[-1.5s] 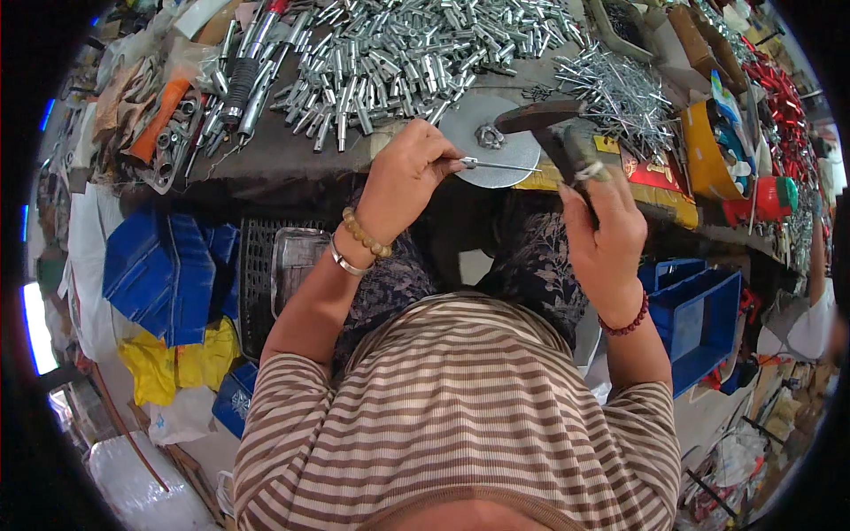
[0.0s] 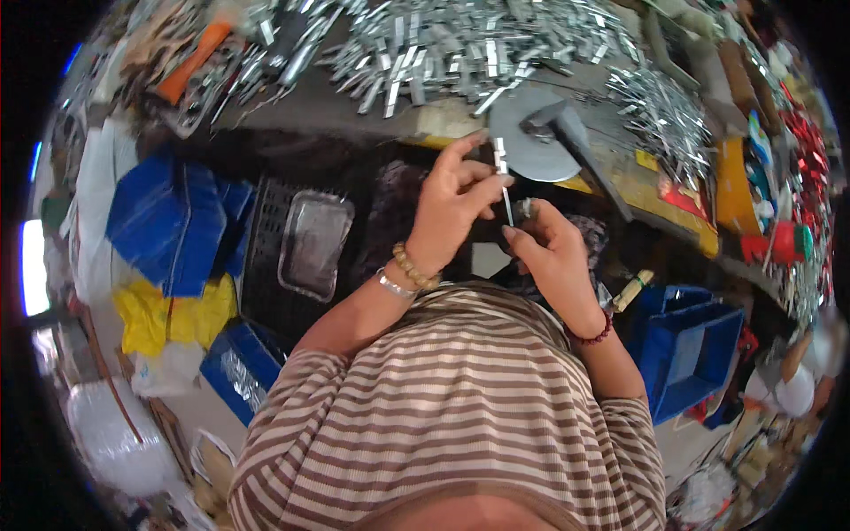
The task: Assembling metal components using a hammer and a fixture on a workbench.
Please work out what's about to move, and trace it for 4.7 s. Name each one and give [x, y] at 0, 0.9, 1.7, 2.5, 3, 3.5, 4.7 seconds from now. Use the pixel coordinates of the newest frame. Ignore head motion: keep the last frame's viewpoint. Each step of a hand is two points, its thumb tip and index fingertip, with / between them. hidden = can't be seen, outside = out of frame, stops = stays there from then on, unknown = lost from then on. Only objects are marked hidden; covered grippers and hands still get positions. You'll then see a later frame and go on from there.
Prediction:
left hand: [499, 178]/[485, 139] [327, 214]/[317, 213] [321, 211]/[310, 211] [326, 212]/[316, 208] [322, 236]/[317, 235] [329, 216]/[317, 213] [380, 117]/[366, 103]
right hand: [509, 232]/[518, 228] [486, 247]/[480, 234] [488, 250]/[480, 239] [488, 251]/[481, 241] [485, 251]/[478, 241] [485, 253]/[477, 241] [469, 246]/[468, 238]

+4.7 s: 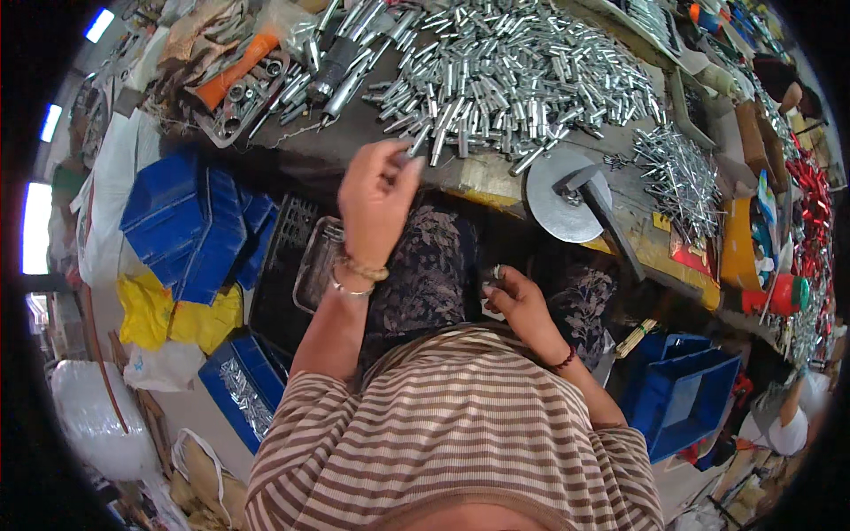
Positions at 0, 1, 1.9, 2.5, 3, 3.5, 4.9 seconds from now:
short silver metal socket: [401, 159] [545, 200] [538, 208] stops
thin metal rod: hidden hidden [558, 216] [565, 222] [573, 226] hidden [572, 224]
left hand: [415, 163]/[404, 147] [538, 201]/[542, 191] [525, 210]/[527, 200] stops
right hand: [485, 290]/[485, 282] [659, 193]/[656, 192] [573, 226]/[579, 220] [575, 215]/[581, 202] [610, 168]/[621, 167] [563, 218]/[569, 206] [606, 244]/[606, 227]

